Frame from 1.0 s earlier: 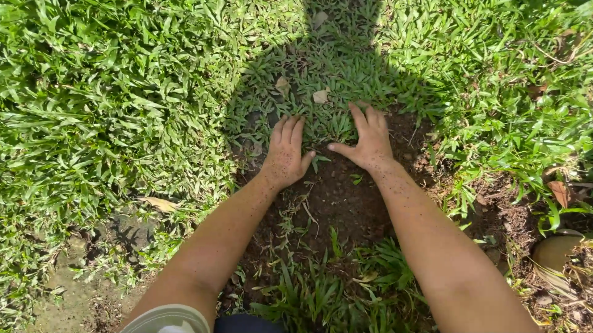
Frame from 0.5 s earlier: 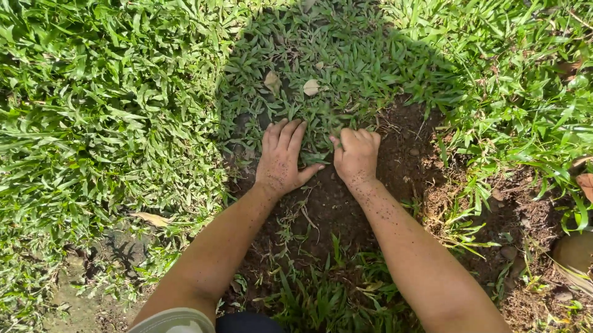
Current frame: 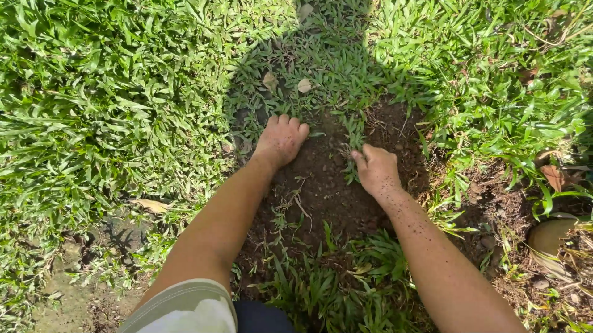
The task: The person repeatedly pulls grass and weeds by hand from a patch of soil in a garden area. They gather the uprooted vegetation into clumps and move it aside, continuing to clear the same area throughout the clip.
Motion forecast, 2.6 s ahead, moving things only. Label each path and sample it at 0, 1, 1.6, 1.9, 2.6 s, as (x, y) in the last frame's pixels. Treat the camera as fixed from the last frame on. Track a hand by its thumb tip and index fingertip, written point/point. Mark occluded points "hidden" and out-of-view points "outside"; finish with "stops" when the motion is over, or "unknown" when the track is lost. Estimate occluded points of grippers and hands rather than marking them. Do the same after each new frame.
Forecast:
uprooted grass clump: (353, 166) (346, 230) stops
small grass tuft: (289, 117) (325, 205) (339, 209) hidden hidden
leafy weed clump: (355, 125) (355, 129) (390, 212) (409, 251) (409, 251)
left hand: (301, 141)/(298, 133) (326, 204)/(323, 198) (368, 175)/(386, 152) (372, 239)/(374, 226) (373, 247)/(382, 238)
right hand: (354, 153)/(368, 165) (325, 144)/(350, 145) (385, 204)/(389, 204) (399, 222)/(429, 193) (432, 167)/(470, 173)

